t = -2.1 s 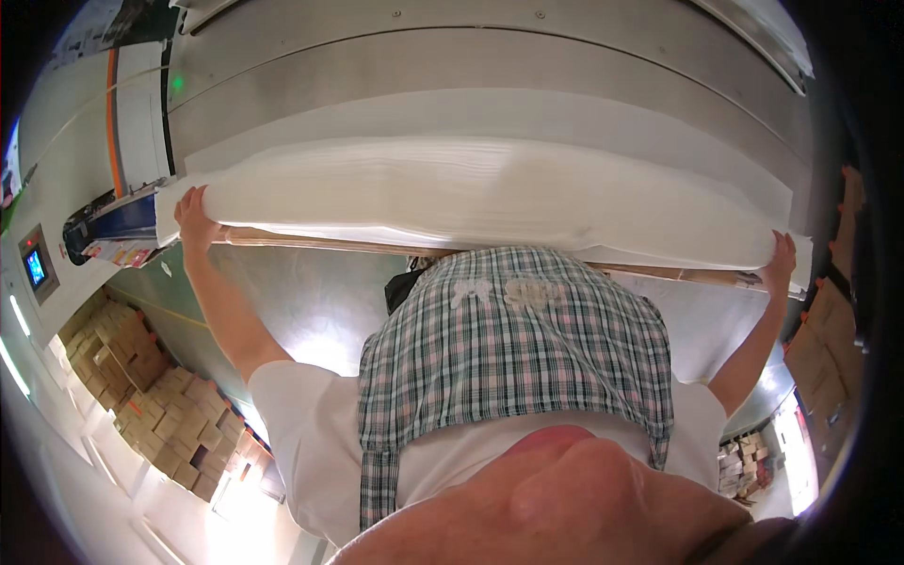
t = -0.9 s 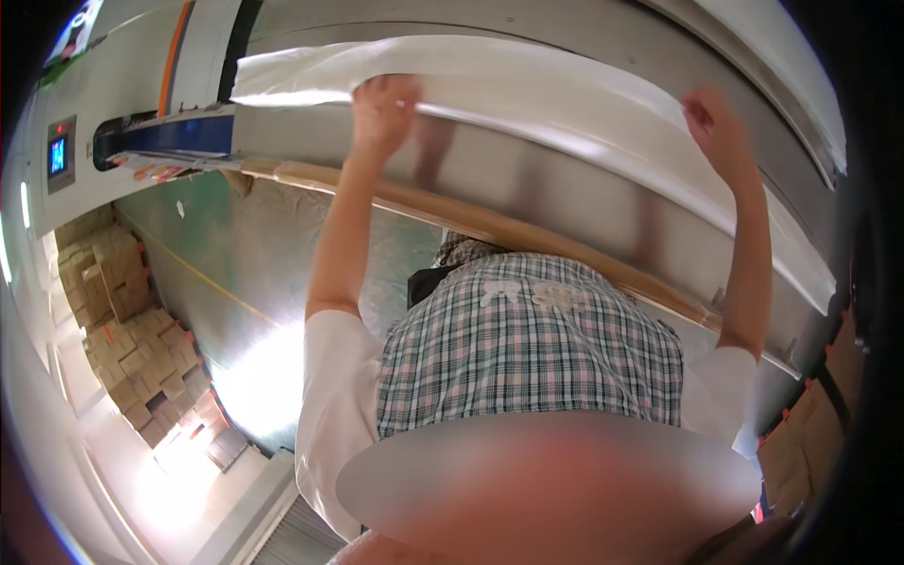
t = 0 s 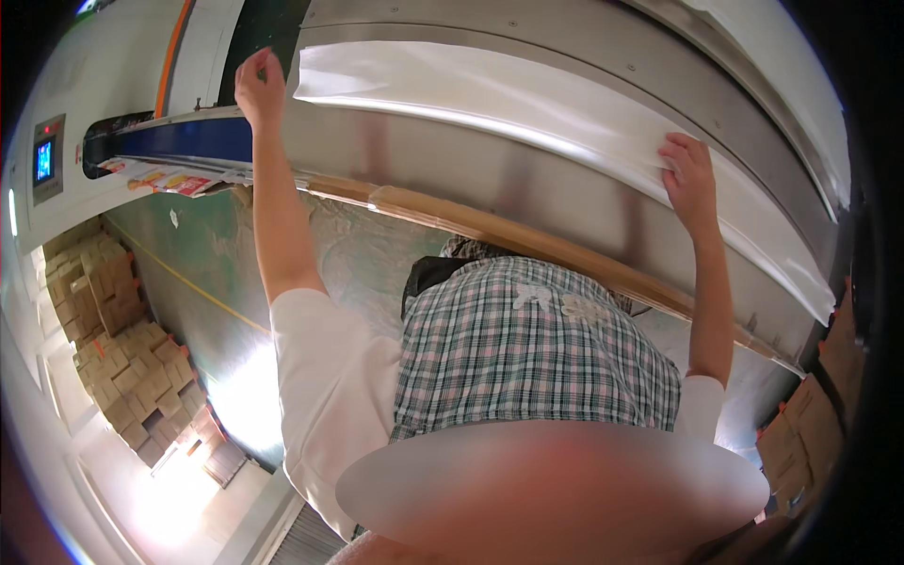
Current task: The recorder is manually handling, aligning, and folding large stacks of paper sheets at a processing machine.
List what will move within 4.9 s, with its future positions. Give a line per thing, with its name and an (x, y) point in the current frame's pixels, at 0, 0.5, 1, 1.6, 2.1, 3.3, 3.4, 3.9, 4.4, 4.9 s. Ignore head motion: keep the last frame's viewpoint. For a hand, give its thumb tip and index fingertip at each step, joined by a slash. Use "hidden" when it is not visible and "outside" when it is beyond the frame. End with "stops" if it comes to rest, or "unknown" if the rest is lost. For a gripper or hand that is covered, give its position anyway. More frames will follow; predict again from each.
long white paper stack with wrapper: (586, 113) (594, 152) (586, 184) (635, 203) (557, 265) (556, 265) (558, 275) (531, 245) (372, 198) (155, 114)
left hand: (279, 60)/(272, 54) (466, 77)/(454, 82) (310, 137)/(305, 139) (428, 147)/(405, 135) (467, 226)/(460, 189) (627, 253)/(602, 250) (624, 238)/(600, 237) (496, 252)/(485, 230) (507, 256)/(500, 240) (453, 212)/(452, 199)
right hand: (674, 167)/(670, 152) (640, 186)/(638, 173) (755, 261)/(759, 250) (790, 251)/(793, 245) (726, 314)/(724, 279) (672, 320)/(656, 277) (693, 318)/(680, 279) (696, 300)/(691, 274) (547, 238)/(553, 224) (614, 133)/(617, 132)

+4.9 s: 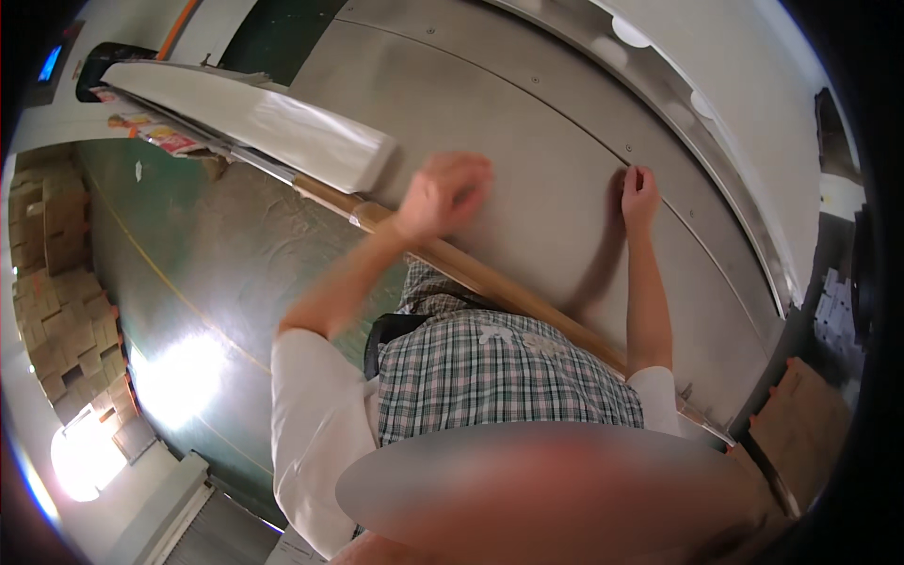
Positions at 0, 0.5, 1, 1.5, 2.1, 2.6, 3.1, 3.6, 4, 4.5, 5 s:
long white paper stack with wrapper: hidden hidden hidden hidden hidden (641, 44) (659, 69) (714, 135) (713, 147) (638, 152) (631, 281)
left hand: (485, 189)/(490, 174) outside outside outside outside (521, 12)/outside (498, 7)/outside outside outside outside (346, 119)/(358, 83)
right hand: (632, 170)/(634, 172) (635, 181)/(638, 183) (638, 190)/(640, 194) (639, 187)/(641, 191) (632, 184)/(635, 187) (586, 18)/(593, 10) (706, 100)/(715, 108) (776, 264)/(787, 225) (782, 277)/(796, 258) unknown

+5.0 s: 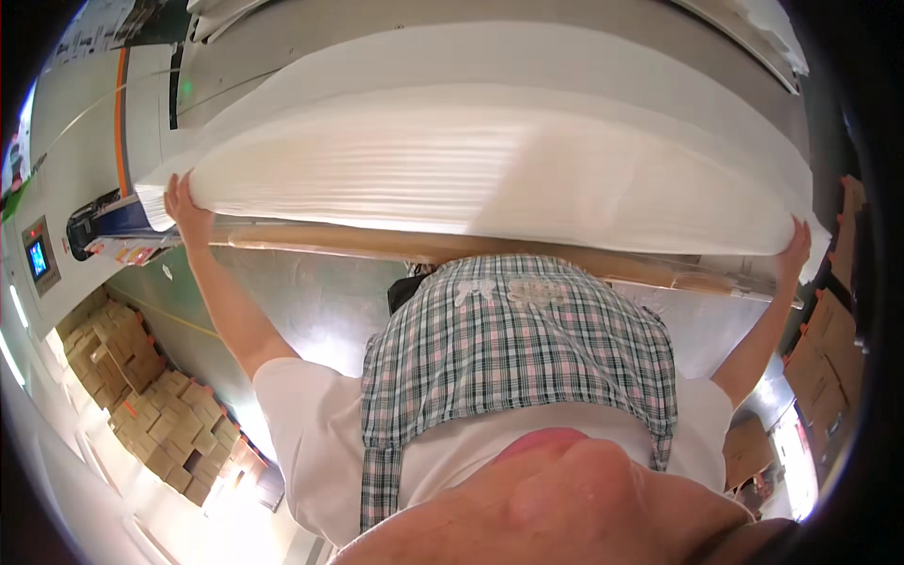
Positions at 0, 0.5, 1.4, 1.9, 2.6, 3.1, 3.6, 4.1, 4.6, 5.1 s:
long white paper stack with wrapper: (487, 162) (473, 199) (474, 120) (395, 121) (373, 108) (386, 120) (469, 127) (523, 125) (524, 121) (440, 199)
left hand: (207, 191)/(192, 169) (214, 221)/(211, 191) (482, 181)/(493, 158) (277, 156)/(272, 142) (191, 153)/(184, 148) (267, 104)/(270, 109) (210, 163)/(207, 162) (262, 138)/(253, 136) (274, 135)/(262, 132) (243, 178)/(234, 168)
right hand: (788, 235)/(797, 216) (769, 255)/(771, 228) (655, 114)/(647, 80) (498, 123)/(489, 117) (408, 130)/(377, 121) (452, 132)/(425, 113) (669, 140)/(667, 120) (755, 180)/(756, 173) (774, 138)/(780, 136) (674, 213)/(660, 173)

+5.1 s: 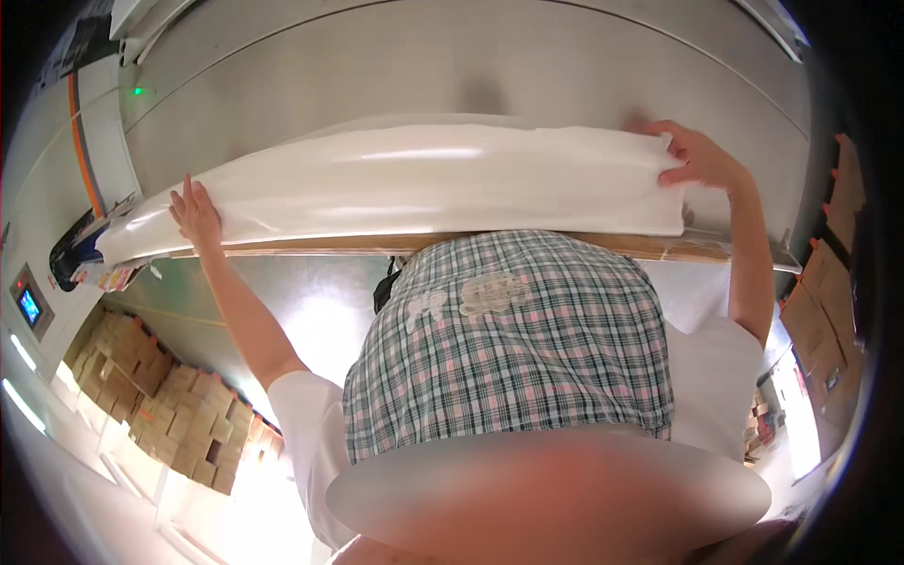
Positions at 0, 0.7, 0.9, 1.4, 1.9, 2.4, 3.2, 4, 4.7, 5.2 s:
long white paper stack with wrapper: (403, 181) (391, 196) (389, 197) (378, 195) (307, 190) (184, 236) (131, 255) (49, 261) stops
left hand: (195, 185)/(185, 175) (322, 143)/(323, 130) (406, 136)/(384, 140) (379, 127)/(369, 136) (250, 212)/(227, 204) (253, 217)/(234, 207) (205, 224)/(192, 213) (116, 6)/(123, 3) outside outside
right hand: (673, 182)/(656, 134) (510, 204)/(493, 153) (513, 204)/(493, 154) (593, 206)/(562, 152) (573, 174)/(568, 129) (309, 184)/(340, 156) (277, 99)/(275, 75) (359, 36)/(349, 6) (361, 36)/(349, 4) (347, 20)/outside

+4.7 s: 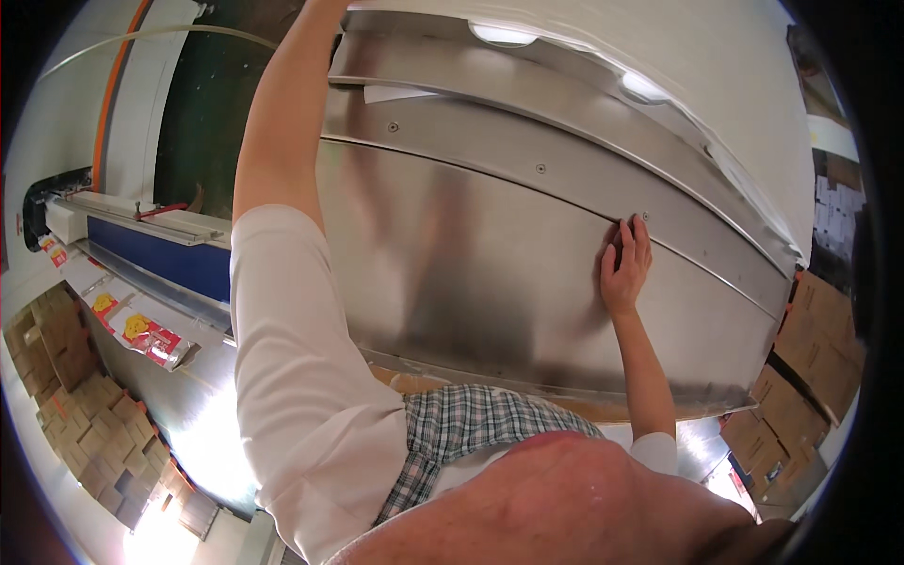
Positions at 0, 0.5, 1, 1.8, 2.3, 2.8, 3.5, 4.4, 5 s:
long white paper stack with wrapper: hidden hidden (644, 83) (699, 129) (707, 156) (637, 140) (622, 365) (622, 287) (651, 313)
left hand: outside (515, 37)/outside (498, 64)/(512, 6) (364, 63)/(377, 1) (326, 55)/(338, 5) (339, 1)/outside (328, 328)/(319, 300) (371, 219)/(379, 205) (563, 313)/(561, 297)
right hand: (613, 246)/(623, 220) (618, 232)/(625, 210) (547, 22)/(560, 18) (760, 216)/(764, 175) (774, 229)/(785, 209) unknown

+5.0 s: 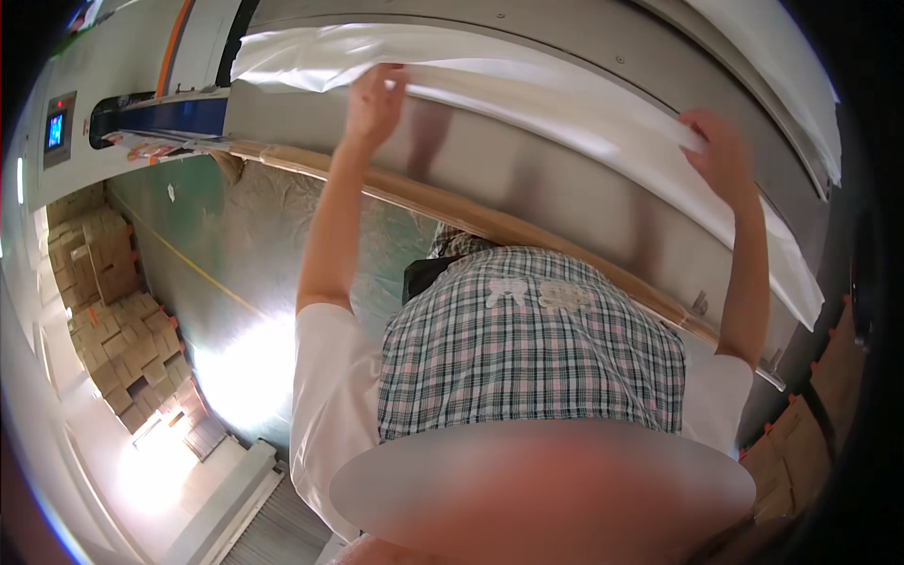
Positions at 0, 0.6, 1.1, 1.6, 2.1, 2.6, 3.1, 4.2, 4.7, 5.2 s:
long white paper stack with wrapper: (544, 96) (506, 78) (435, 57) (486, 110) (541, 115) (608, 134) (581, 129) (334, 117) (215, 112) (215, 112)
left hand: (414, 82)/(411, 68) (295, 57)/(281, 44) (245, 46)/(240, 41) (324, 59)/(326, 59) (304, 67)/(298, 65) (385, 68)/(371, 58) (391, 77)/(378, 66) (350, 131)/(342, 115) (296, 43)/(300, 37) outside
right hand: (688, 150)/(682, 118) (526, 90)/(516, 75) (421, 62)/(411, 58) (530, 108)/(517, 83) (725, 193)/(728, 169) (799, 264)/(804, 258) (791, 228)/(795, 219) (525, 162)/(525, 145) (534, 64)/(539, 64) (534, 68)/(541, 72)

